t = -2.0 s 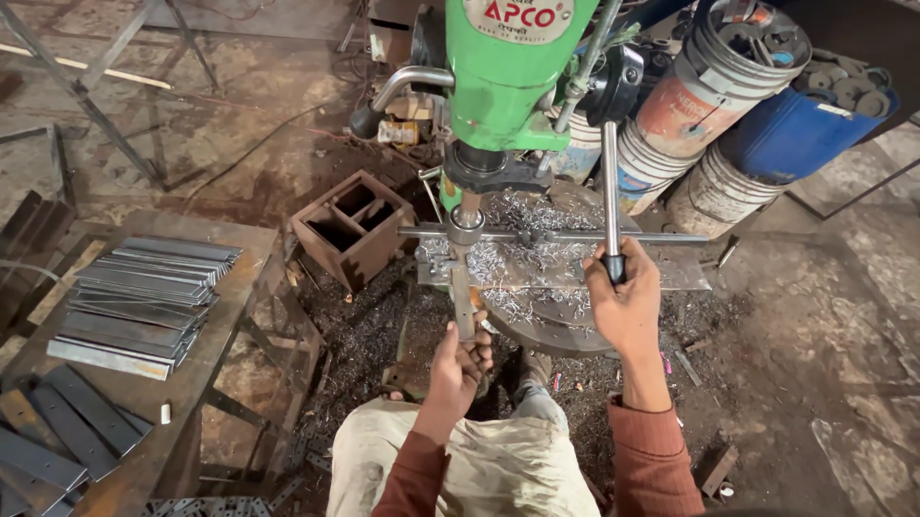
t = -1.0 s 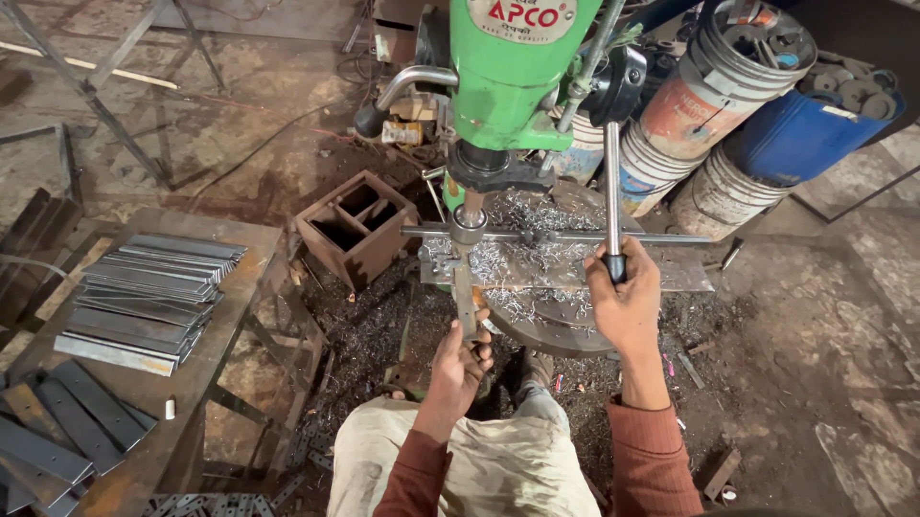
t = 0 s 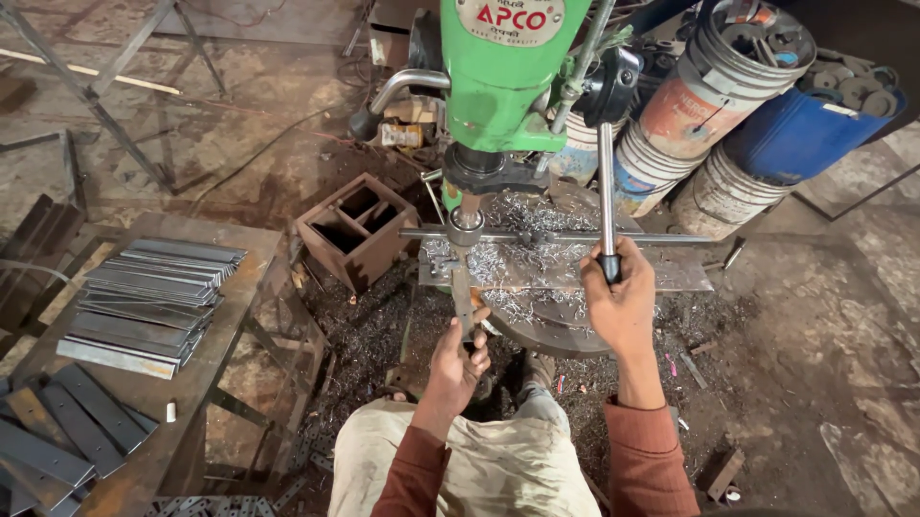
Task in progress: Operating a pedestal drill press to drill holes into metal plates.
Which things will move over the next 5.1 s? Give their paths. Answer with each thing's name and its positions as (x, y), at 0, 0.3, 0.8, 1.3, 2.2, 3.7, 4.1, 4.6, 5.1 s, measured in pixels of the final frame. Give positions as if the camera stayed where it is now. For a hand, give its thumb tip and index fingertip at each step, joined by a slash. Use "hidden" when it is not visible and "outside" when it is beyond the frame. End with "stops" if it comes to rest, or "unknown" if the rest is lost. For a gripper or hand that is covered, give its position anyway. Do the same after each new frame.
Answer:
right hand: (587, 264)/(593, 260) (586, 264)/(592, 258) (585, 263)/(591, 258) (584, 263)/(592, 259) (583, 262)/(590, 258) (579, 260)/(586, 256) (577, 260)/(584, 255) (571, 241)/(576, 243) (581, 258)/(585, 253)

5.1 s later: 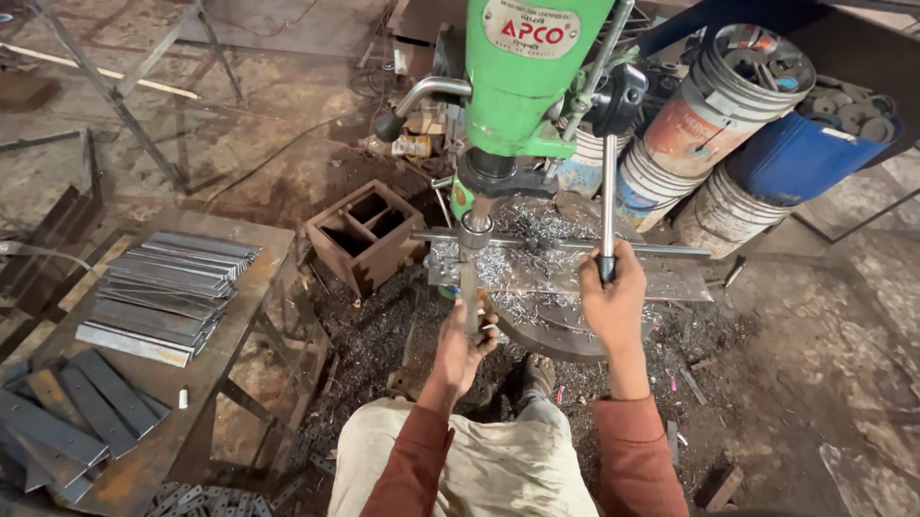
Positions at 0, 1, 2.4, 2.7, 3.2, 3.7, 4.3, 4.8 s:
rusty flat metal plate: (469, 297) (467, 299) (450, 339) (409, 347) (84, 389) (34, 396) (54, 431) (54, 431)
chrome drill feed lever with black grip: (608, 210) (627, 201) (622, 207) (626, 202) (624, 201) (622, 214) (631, 202) (631, 202)
left hand: (459, 302)/(484, 306) (471, 324)/(486, 320) (427, 367)/(443, 355) (396, 393)/(409, 377) (130, 400)/(126, 401) (86, 404)/(47, 411) (193, 349)/(164, 339) (191, 341)/(173, 337)
right hand: (590, 261)/(594, 257) (616, 241)/(616, 254) (606, 248)/(606, 251) (615, 250)/(614, 249) (617, 245)/(617, 243) (615, 250)/(613, 251) (637, 332)/(654, 328) unknown

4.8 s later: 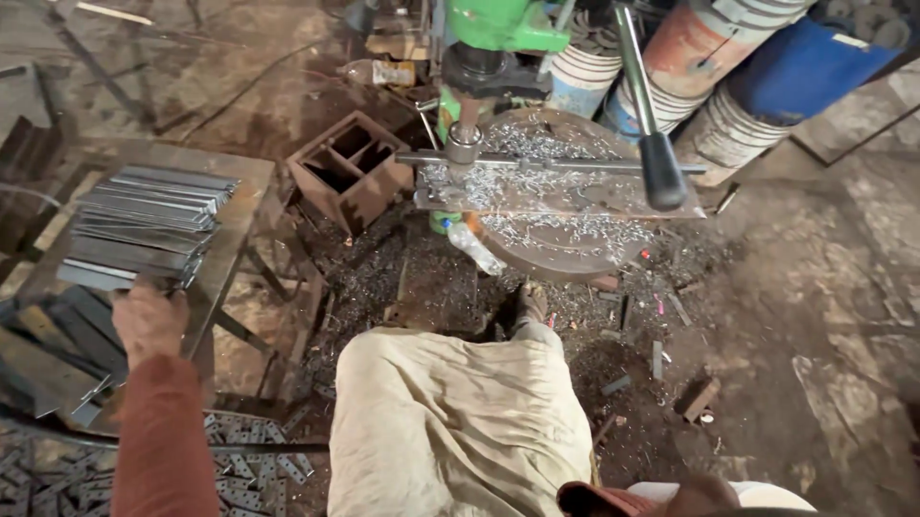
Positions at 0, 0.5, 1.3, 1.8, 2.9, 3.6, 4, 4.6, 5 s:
grey flat metal plate: (108, 279) (118, 275) (318, 312) (465, 326) (474, 222) (475, 214) (474, 206) (470, 212) (472, 215)
left hand: (180, 291)/(161, 288) (169, 294)/(157, 307) (337, 345)/(331, 326) (454, 359)/(461, 360) (485, 276)/(488, 256) (482, 262)/(482, 248) (475, 246)/(484, 233) stops

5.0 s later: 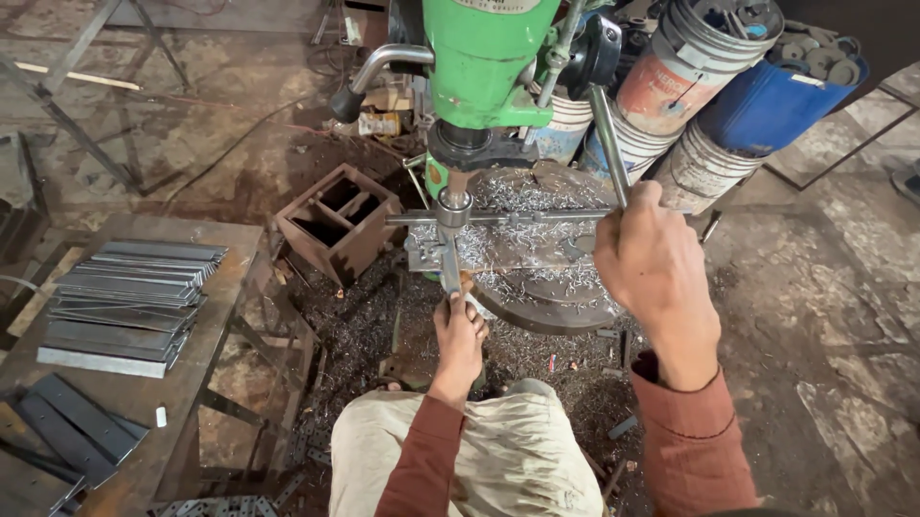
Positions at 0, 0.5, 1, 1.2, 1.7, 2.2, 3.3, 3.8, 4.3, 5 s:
chrome drill feed lever with black grip: (614, 158) (614, 165) (609, 166) (607, 166) (607, 166) (603, 170) stops
right hand: (612, 216)/(638, 212) (604, 217)/(611, 219) (606, 217)/(615, 217) (605, 217)/(613, 218) (605, 216)/(614, 217) (601, 218)/(607, 222) (587, 233)/(593, 229) stops

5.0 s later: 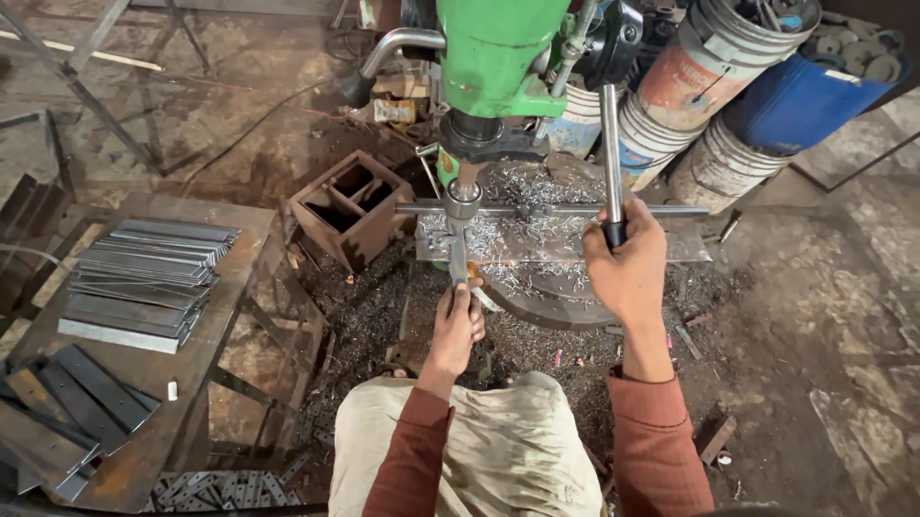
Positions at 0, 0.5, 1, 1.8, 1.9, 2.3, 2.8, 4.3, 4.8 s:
right hand: (594, 228)/(601, 225) (592, 227)/(600, 224) (590, 227)/(598, 225) (589, 226)/(596, 221) (589, 226)/(596, 221) (588, 227)/(594, 220) (588, 228)/(594, 221) (575, 221)/(584, 217) (581, 222)/(593, 223)

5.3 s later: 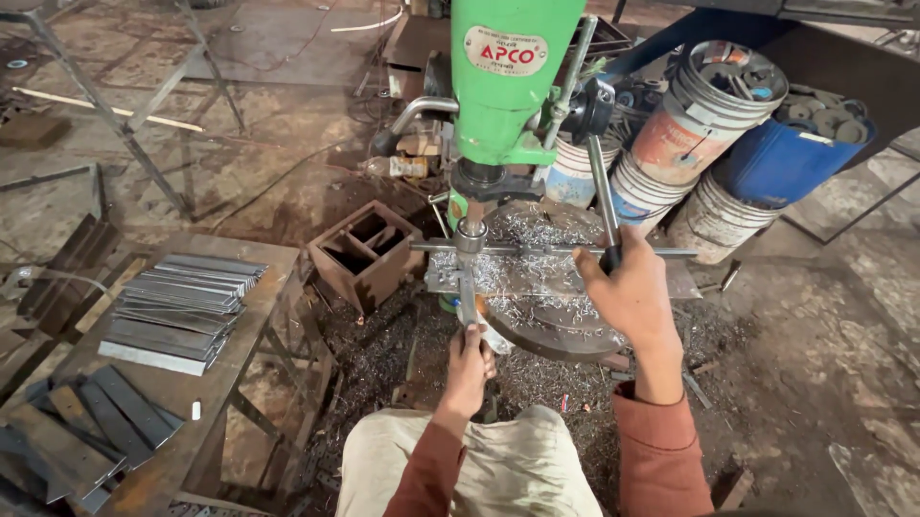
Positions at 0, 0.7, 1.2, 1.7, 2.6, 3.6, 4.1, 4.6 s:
grey flat metal plate: (467, 303) (467, 327) (470, 318) (474, 365) (509, 484) (471, 323) (473, 303) (471, 304)
left hand: (472, 329)/(484, 334) (473, 355)/(480, 360) (482, 354)/(494, 352) (464, 393)/(463, 397) (509, 469)/(503, 454) (481, 358)/(486, 343) (487, 328)/(481, 319) (482, 328)/(483, 324)

